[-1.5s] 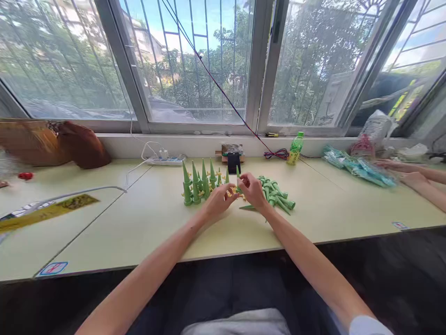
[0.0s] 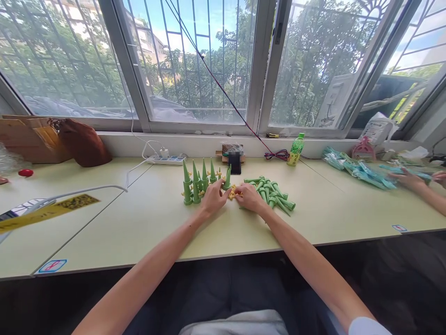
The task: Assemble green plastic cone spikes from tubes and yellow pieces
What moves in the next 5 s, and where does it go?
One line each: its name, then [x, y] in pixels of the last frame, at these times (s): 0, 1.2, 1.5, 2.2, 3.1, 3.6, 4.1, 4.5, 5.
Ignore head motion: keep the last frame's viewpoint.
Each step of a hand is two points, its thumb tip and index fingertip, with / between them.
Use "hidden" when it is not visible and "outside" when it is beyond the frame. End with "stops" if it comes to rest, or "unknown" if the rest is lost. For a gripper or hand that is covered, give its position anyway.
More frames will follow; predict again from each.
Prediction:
small yellow plastic piece: hidden [235, 192] [237, 189] [239, 181] [233, 184] stops
right hand: [237, 196]/[235, 197] [237, 196]/[237, 196] [236, 187]/[237, 188] [240, 178]/[240, 179] [234, 184]/[233, 184] [233, 185]/[233, 186] stops

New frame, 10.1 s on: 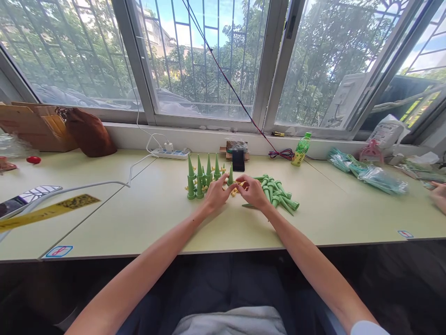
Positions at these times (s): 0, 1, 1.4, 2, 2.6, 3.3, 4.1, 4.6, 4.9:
green plastic cone spike: [231, 179] [234, 176] [233, 179] [233, 179] [234, 182] [237, 187] [236, 180] [233, 184] [234, 185]
left hand: [238, 183]/[231, 179] [235, 185]/[234, 180] [233, 186]/[233, 182] [233, 177]/[230, 188] [236, 178]/[237, 195] [242, 190]/[235, 194] [240, 186]/[235, 187] [233, 175]/[235, 193] [235, 178]/[238, 190]
right hand: [237, 185]/[236, 183] [239, 183]/[238, 183] [237, 184]/[237, 184] [240, 179]/[239, 183] stops

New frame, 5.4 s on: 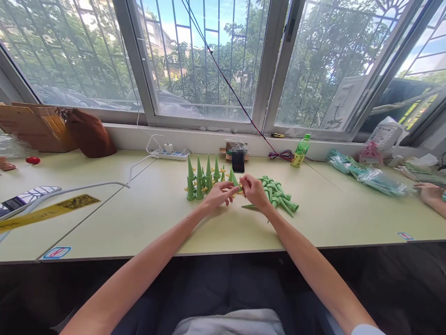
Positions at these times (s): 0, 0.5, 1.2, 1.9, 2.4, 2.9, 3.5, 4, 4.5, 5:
green plastic cone spike: [233, 180] [234, 179] [237, 183] [238, 184] [240, 187] [240, 189] [238, 188] [238, 185] [238, 182] [237, 186]
left hand: [242, 189]/[237, 192] [242, 189]/[235, 190] [242, 190]/[237, 187] [237, 180]/[238, 198] [239, 184]/[236, 197] [243, 191]/[234, 194] [241, 190]/[235, 185] [240, 189]/[237, 183] [235, 177]/[236, 193] [237, 180]/[235, 194]

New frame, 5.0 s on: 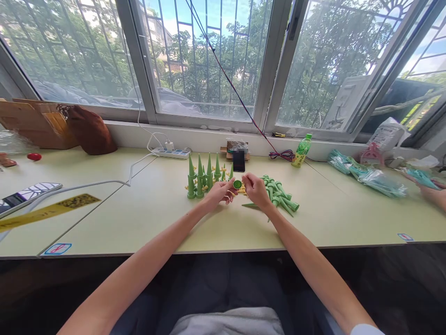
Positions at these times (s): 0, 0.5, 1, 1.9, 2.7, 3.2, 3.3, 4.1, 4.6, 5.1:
left hand: [237, 178]/[235, 193] [241, 184]/[236, 184] [242, 188]/[236, 182] [237, 178]/[240, 200] [240, 182]/[240, 194] [243, 187]/[238, 188] [243, 187]/[237, 187] [242, 190]/[234, 184] [240, 188]/[237, 184] [238, 186]/[235, 181]

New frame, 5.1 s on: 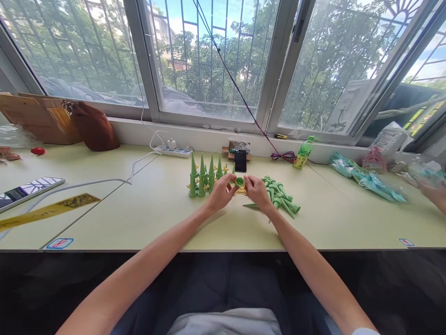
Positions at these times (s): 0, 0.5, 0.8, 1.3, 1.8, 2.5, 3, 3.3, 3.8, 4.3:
left hand: [239, 186]/[237, 181] [238, 177]/[238, 193] [240, 179]/[241, 193] [246, 193]/[240, 193] [241, 193]/[239, 190] [240, 189]/[243, 182] [242, 180]/[244, 198] [245, 185]/[241, 197] [246, 190]/[237, 192] [240, 187]/[241, 187]

